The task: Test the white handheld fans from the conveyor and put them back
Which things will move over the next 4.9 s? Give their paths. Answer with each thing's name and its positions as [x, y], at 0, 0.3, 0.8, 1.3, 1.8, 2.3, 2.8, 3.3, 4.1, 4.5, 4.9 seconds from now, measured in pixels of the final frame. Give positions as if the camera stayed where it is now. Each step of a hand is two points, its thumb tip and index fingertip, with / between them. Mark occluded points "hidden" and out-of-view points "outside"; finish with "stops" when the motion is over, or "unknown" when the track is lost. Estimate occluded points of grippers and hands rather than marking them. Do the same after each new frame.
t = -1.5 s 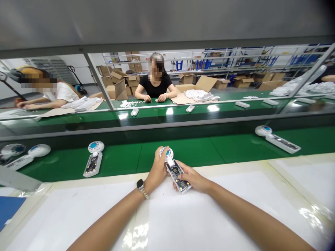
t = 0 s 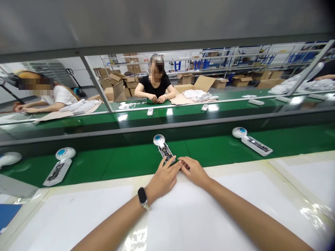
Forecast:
white handheld fan: [253, 143] [253, 143] [253, 143] [253, 143] [253, 143] [253, 143] [194, 150] [170, 178] [175, 175] stops
left hand: [174, 175]/[184, 164] [174, 176]/[184, 167] [172, 175]/[182, 165] [172, 176]/[182, 166] [173, 175]/[182, 167] [172, 174]/[179, 162] [171, 170]/[174, 155] [164, 166]/[170, 153] stops
right hand: [181, 165]/[176, 161] [180, 169]/[174, 166] [180, 169]/[175, 169] [180, 170]/[175, 170] [180, 169]/[175, 168] [221, 141]/[221, 134] [196, 149]/[198, 146] [172, 175]/[171, 173] [173, 175]/[170, 171] [174, 178]/[170, 170] [176, 181]/[171, 171]

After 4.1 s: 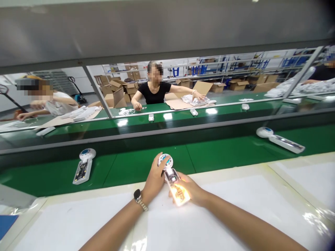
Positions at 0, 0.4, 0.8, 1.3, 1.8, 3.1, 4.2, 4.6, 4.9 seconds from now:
white handheld fan: [174, 181] [176, 181] [176, 181] [177, 181] [177, 181] [144, 156] stops
white handheld fan: [282, 141] [282, 141] [282, 141] [282, 141] [282, 141] [282, 141] [200, 152] [178, 175] [172, 185]
left hand: [163, 172]/[169, 158] [163, 172]/[169, 158] [163, 172]/[169, 157] [164, 171]/[169, 157] [164, 171]/[169, 157] [165, 169]/[164, 157] [167, 170]/[163, 153] [167, 170]/[162, 153] [165, 172]/[171, 158]
right hand: [173, 181]/[170, 177] [174, 184]/[170, 176] [176, 188]/[171, 177] [175, 188]/[170, 177] [176, 188]/[171, 176] [193, 156]/[191, 158] [204, 156]/[204, 151] [181, 167]/[177, 167] [175, 181]/[171, 175]

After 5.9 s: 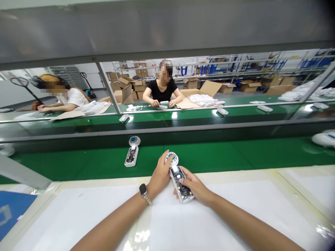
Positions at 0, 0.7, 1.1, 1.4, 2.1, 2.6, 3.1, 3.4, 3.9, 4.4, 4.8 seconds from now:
white handheld fan: [179, 180] [179, 180] [179, 180] [180, 180] [189, 152] [171, 152] stops
left hand: [169, 168]/[175, 155] [169, 169]/[174, 155] [169, 170]/[174, 154] [168, 169]/[174, 154] [173, 169]/[172, 151] [180, 186]/[191, 183] [179, 184]/[189, 182] [179, 185]/[190, 182] stops
right hand: [178, 179]/[175, 169] [180, 183]/[174, 171] [179, 183]/[175, 171] [180, 183]/[175, 171] [189, 162]/[193, 149] [184, 178]/[179, 176] [184, 177]/[176, 171] stops

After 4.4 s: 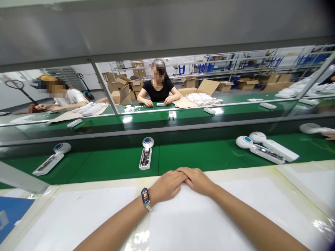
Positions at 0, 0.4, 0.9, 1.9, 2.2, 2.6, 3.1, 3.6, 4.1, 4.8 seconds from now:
white handheld fan: [261, 151] [261, 151] [261, 151] [261, 151] [213, 153] [206, 154] [178, 169] [177, 182] stops
left hand: [179, 184]/[190, 179] [179, 184]/[191, 180] [179, 185]/[191, 179] [177, 180]/[185, 167] [176, 176]/[181, 163] [172, 171]/[174, 158] [168, 164]/[169, 150] [168, 168]/[174, 157] stops
right hand: [184, 177]/[176, 171] [184, 177]/[176, 171] [184, 178]/[176, 171] [203, 152]/[202, 145] [220, 151]/[218, 150] [209, 160]/[211, 152] [183, 175]/[181, 168] [179, 182]/[175, 178] [180, 181]/[174, 179] [182, 188]/[174, 180]

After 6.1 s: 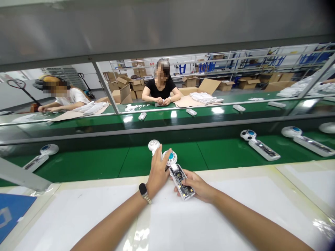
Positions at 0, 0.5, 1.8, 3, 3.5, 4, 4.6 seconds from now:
white handheld fan: [179, 177] [192, 147] [138, 152] stops
white handheld fan: [156, 151] [154, 152] [182, 183] [182, 181] [182, 180] [182, 181] [194, 156]
left hand: [169, 166]/[170, 151] [153, 153]/[154, 151] [172, 170]/[177, 157] [171, 170]/[175, 156] [170, 168]/[175, 156] [171, 168]/[175, 155] [172, 168]/[169, 153]
right hand: [180, 184]/[174, 175] [195, 155]/[204, 146] [182, 184]/[177, 174] [184, 187]/[176, 173] [184, 188]/[176, 171] [184, 188]/[175, 171] [195, 161]/[194, 148]

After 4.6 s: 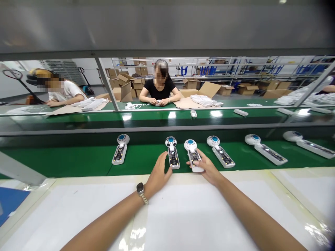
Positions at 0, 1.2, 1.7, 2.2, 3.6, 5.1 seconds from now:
white handheld fan: [194, 156] [170, 150] stops
white soccer-pattern handheld fan: [173, 153] [153, 149] [170, 170] [171, 170] [171, 169] [160, 171]
white handheld fan: [221, 153] [200, 151] [189, 166] [188, 167] [188, 167] [196, 173]
left hand: [171, 167]/[169, 152] [156, 153]/[157, 152] [176, 166]/[173, 160] [176, 173]/[174, 163] [177, 176]/[174, 163] [153, 149]/[166, 159]
right hand: [194, 161]/[193, 148] [200, 153]/[199, 153] [189, 167]/[187, 156] [187, 169]/[186, 158] [187, 173]/[185, 157] [197, 155]/[189, 164]

